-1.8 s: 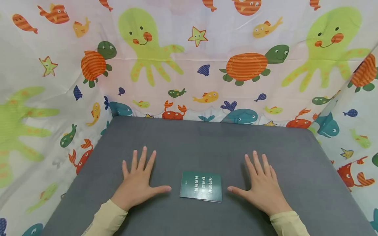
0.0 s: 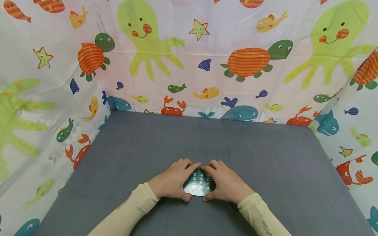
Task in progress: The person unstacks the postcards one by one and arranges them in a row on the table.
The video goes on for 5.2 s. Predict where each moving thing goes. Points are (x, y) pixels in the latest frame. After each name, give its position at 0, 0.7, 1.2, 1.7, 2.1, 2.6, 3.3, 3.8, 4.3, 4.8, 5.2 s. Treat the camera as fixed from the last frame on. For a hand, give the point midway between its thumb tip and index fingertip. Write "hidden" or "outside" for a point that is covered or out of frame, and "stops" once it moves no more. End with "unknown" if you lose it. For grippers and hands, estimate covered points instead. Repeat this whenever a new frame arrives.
green postcard with three lines of white text: (198, 182) (199, 181) (199, 182) (199, 182) (199, 181) (197, 182) (170, 161) (139, 143) (128, 140) stops
left hand: (197, 178) (197, 179) (196, 179) (196, 179) (196, 179) (197, 178) (172, 159) (143, 141) (133, 138) (133, 138) (150, 143)
right hand: (202, 182) (203, 181) (202, 181) (202, 181) (202, 181) (205, 181) (180, 161) (152, 143) (142, 140) (142, 140) (165, 144)

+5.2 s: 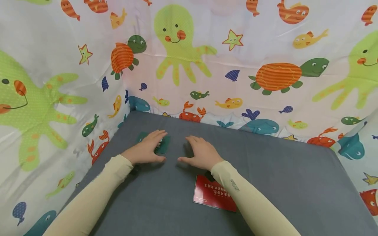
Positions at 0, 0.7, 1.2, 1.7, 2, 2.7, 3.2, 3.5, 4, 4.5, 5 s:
red postcard with white text: (215, 193) (230, 196) (229, 195) (227, 196) (228, 196) (225, 194) (207, 167) (192, 152) (186, 148) (186, 148) (193, 149)
left hand: (169, 146) (210, 188) (211, 188) (211, 187) (211, 187) (210, 186) (194, 162) (184, 149) (181, 145) (180, 145) (189, 149)
right hand: (184, 149) (220, 193) (223, 192) (223, 192) (223, 192) (221, 191) (205, 167) (195, 153) (191, 149) (191, 149) (201, 152)

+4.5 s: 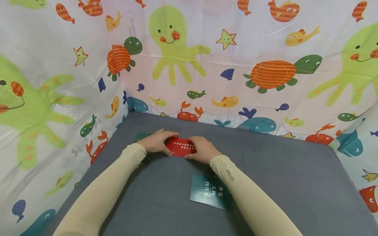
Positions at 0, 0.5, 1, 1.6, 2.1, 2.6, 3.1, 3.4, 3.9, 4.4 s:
red postcard with white text: (181, 147) (189, 148) stops
teal postcard with large white characters: (211, 191) (211, 191) (210, 189) (211, 190) (211, 190) (212, 191) (212, 190) (212, 190) (213, 185) (216, 157)
left hand: (178, 144) (186, 148) (210, 185) (208, 188) (208, 187) (209, 187) (209, 186) (209, 186) (210, 180) (213, 156)
right hand: (188, 148) (198, 151) (215, 183) (216, 191) (218, 190) (218, 191) (218, 190) (218, 190) (219, 186) (221, 159)

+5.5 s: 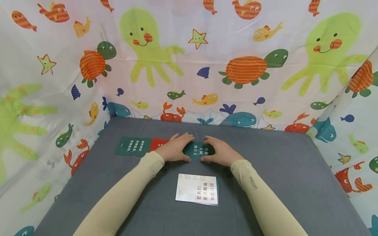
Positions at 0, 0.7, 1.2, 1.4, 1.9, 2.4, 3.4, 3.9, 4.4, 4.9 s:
white postcard with red text: (197, 189) (198, 189) (197, 189) (197, 188) (197, 188) (197, 188) (197, 187) (196, 187) (211, 174) (231, 152)
left hand: (195, 148) (195, 182) (194, 185) (194, 185) (194, 185) (194, 184) (194, 184) (194, 183) (209, 171) (229, 151)
right hand: (204, 150) (204, 186) (202, 190) (202, 190) (203, 189) (203, 189) (202, 189) (202, 188) (215, 172) (235, 152)

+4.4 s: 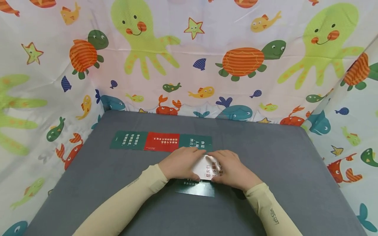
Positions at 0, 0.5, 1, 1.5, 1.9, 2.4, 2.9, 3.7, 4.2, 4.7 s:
white postcard with red text: (207, 168) (227, 146) (229, 145) stops
left hand: (205, 165) (225, 145) (228, 143) (228, 144) (228, 142) (195, 166) (186, 176) (187, 179) stops
right hand: (211, 166) (231, 146) (234, 145) (234, 146) (231, 142) (210, 168) (202, 180) stops

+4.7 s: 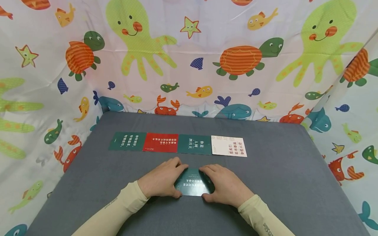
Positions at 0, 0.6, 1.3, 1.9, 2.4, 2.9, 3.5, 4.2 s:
teal postcard with two lines of small white text: (194, 182) (194, 182) (194, 181) (194, 181) (194, 181) (194, 181) (231, 157) (262, 146)
left hand: (187, 179) (188, 179) (188, 179) (188, 181) (188, 180) (188, 180) (224, 158) (256, 145)
right hand: (202, 181) (201, 181) (201, 181) (201, 181) (201, 181) (201, 181) (238, 158) (267, 144)

